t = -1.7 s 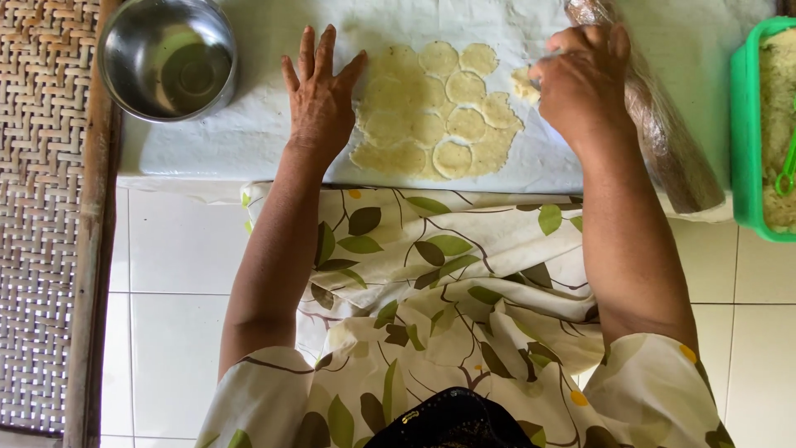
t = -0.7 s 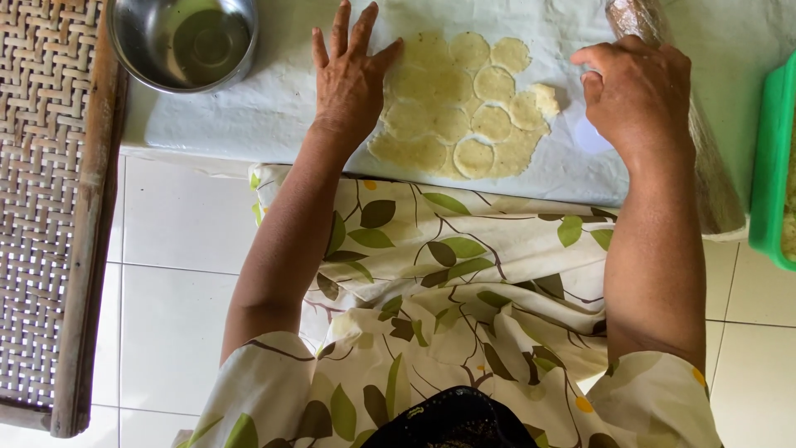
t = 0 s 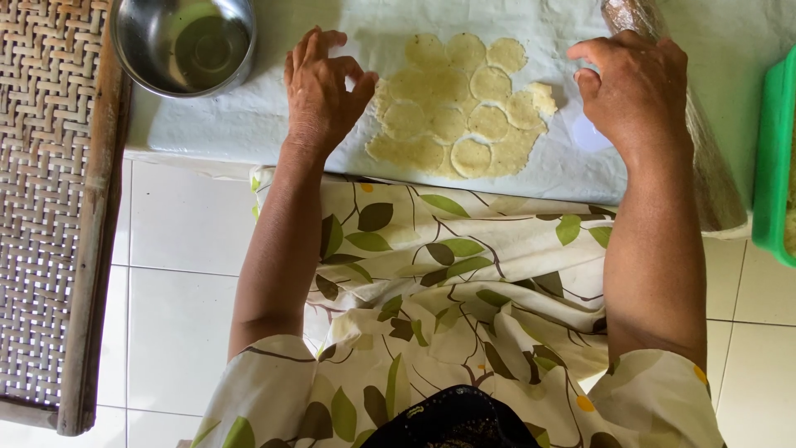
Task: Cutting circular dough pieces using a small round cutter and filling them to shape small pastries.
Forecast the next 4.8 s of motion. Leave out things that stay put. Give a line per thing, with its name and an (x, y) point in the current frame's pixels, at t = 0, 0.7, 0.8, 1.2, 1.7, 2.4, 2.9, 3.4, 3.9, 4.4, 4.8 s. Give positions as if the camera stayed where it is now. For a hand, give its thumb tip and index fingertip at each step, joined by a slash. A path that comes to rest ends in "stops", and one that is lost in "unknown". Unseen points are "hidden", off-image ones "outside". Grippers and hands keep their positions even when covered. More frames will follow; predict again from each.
ragged strip of dough trimming: (379, 97) (374, 100) (372, 105) (376, 111) (377, 135) (383, 157) (401, 156) (392, 159) (397, 161) (402, 163) (466, 136)
left hand: (373, 79)/(358, 91) (362, 89)/(359, 110) (360, 96)/(347, 107) (367, 104)/(385, 80) (369, 133)/(365, 138) (376, 162)/(371, 155) (392, 140)/(383, 144) (365, 125)/(381, 142) (345, 119)/(374, 142) stops
right hand: (584, 69)/(576, 57) (582, 70)/(574, 55) (582, 72)/(573, 56) (579, 75)/(571, 58) (574, 78)/(566, 62) (571, 80)/(563, 64) (414, 143)/(417, 132) (399, 147)/(399, 143) (391, 151)/(383, 147) (415, 152)/(403, 147) (424, 170)/(420, 177)

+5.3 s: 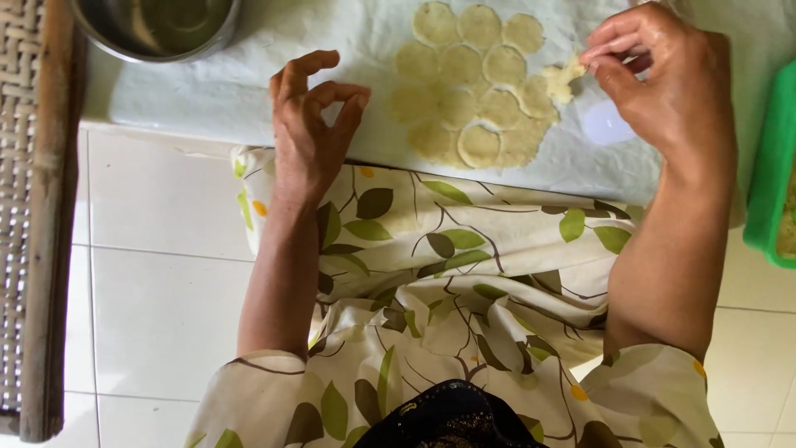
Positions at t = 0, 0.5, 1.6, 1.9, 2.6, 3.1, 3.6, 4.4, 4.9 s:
small sliver of dough trimming: (458, 163) (458, 163) hidden hidden hidden (452, 149) (461, 150) (517, 106) (583, 42)
left hand: (364, 99)/(364, 96) (371, 104)/(349, 113) (246, 105)/(205, 73) (250, 106)/(208, 75) (253, 107)/(219, 78) (258, 104)/(229, 77) (255, 106)/(229, 79) (259, 107)/(230, 78) (246, 114)/(210, 92)
right hand: (595, 64)/(600, 43) (611, 56)/(592, 44) (490, 127)/(461, 131) (482, 126)/(455, 120) (475, 144)/(456, 143) (442, 157)/(456, 152) (465, 153)/(460, 145) (535, 116)/(536, 105) (645, 54)/(613, 23)

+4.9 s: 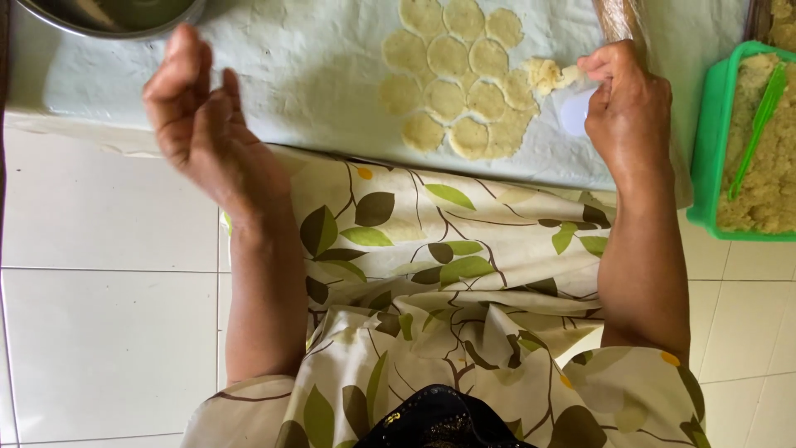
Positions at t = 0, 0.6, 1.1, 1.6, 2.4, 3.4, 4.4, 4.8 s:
left hand: (225, 98)/(193, 67) (316, 101)/(345, 110) (307, 40)/(354, 65) (355, 82)/(381, 78) (350, 82)/(381, 80) (341, 74)/(375, 77) (186, 104)/(184, 109) (211, 96)/(227, 112)
right hand: (612, 95)/(596, 64) (570, 54)/(525, 38) (538, 60)/(501, 51) (538, 57)/(502, 48) (572, 45)/(536, 30) (569, 82)/(574, 78) (497, 69)/(457, 56) (504, 57)/(459, 51)

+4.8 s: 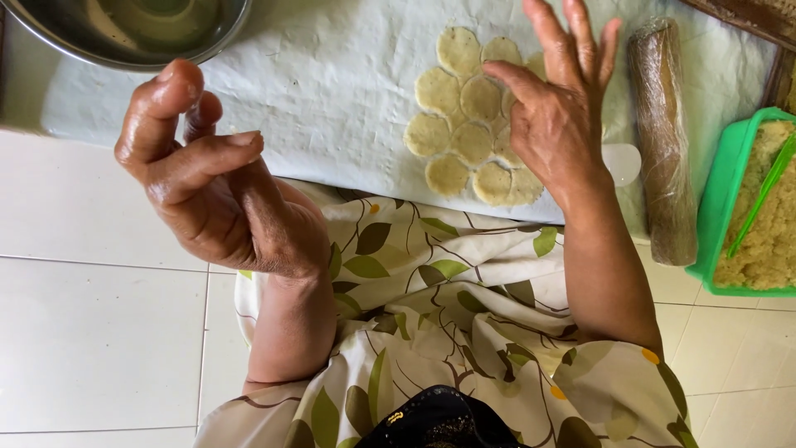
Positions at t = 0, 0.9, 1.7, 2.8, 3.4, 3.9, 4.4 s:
left hand: (232, 124)/(254, 151) (244, 126)/(267, 152) (254, 125)/(272, 146) (254, 125)/(274, 143) (265, 117)/(284, 143) (390, 264)/(384, 196) (436, 247)/(423, 209)
right hand: (532, 79)/(486, 69) (519, 97)/(483, 77) (506, 97)/(478, 74) (487, 95)/(481, 70) (602, 111)/(588, 104) (641, 125)/(610, 93) (497, 117)/(441, 113)

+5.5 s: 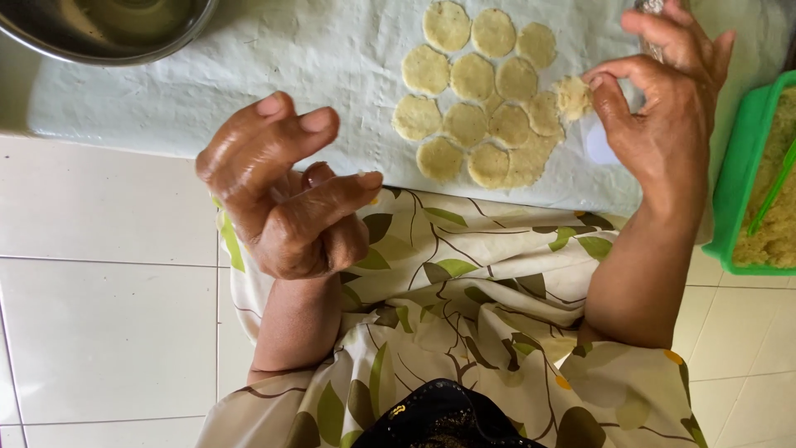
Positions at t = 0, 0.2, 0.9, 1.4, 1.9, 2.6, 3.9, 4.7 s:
left hand: (344, 158)/(369, 184) (340, 152)/(367, 185) (337, 154)/(367, 180) (332, 152)/(365, 180) (346, 149)/(364, 176) (341, 150)/(365, 180) (174, 133)/(165, 130) (206, 145)/(198, 146)
right hand: (587, 77)/(589, 81) (588, 97)/(594, 96) (591, 94)/(547, 95) (537, 106)/(501, 103) (510, 115)/(468, 109) (485, 102)/(498, 107) (598, 117)/(560, 108) (575, 116)/(552, 111)

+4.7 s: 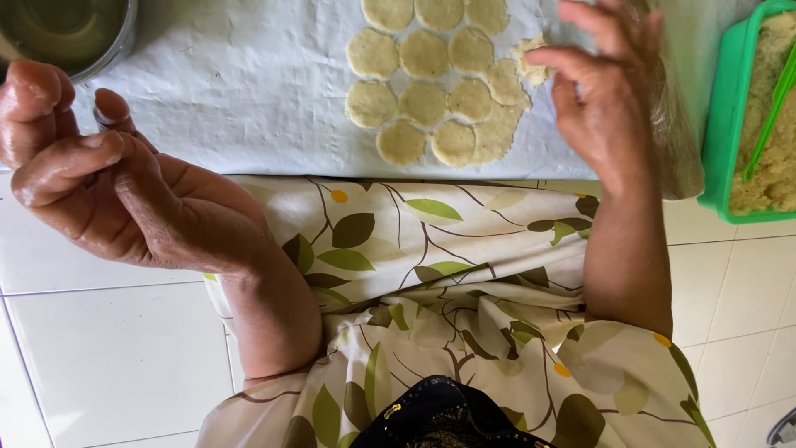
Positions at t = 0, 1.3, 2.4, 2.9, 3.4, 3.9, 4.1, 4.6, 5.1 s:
flat piece of dough trimming: (495, 134) (505, 133) (602, 100) (586, 31) hidden hidden hidden hidden hidden
left hand: (135, 149)/(110, 152) (141, 123)/(135, 139) (136, 117)/(131, 136) (130, 117)/(112, 132) (129, 108)/(117, 123) (119, 115)/(110, 135) (113, 119)/(105, 142) (120, 124)/(111, 141) (129, 105)/(119, 132)
right hand: (557, 61)/(529, 59) (523, 129)/(529, 125) (643, 101)/(639, 96) (617, 29)/(604, 23) (548, 145)/(505, 147) (531, 140)/(496, 149) (514, 149)/(481, 155) (543, 141)/(508, 139) (509, 105)/(470, 115)

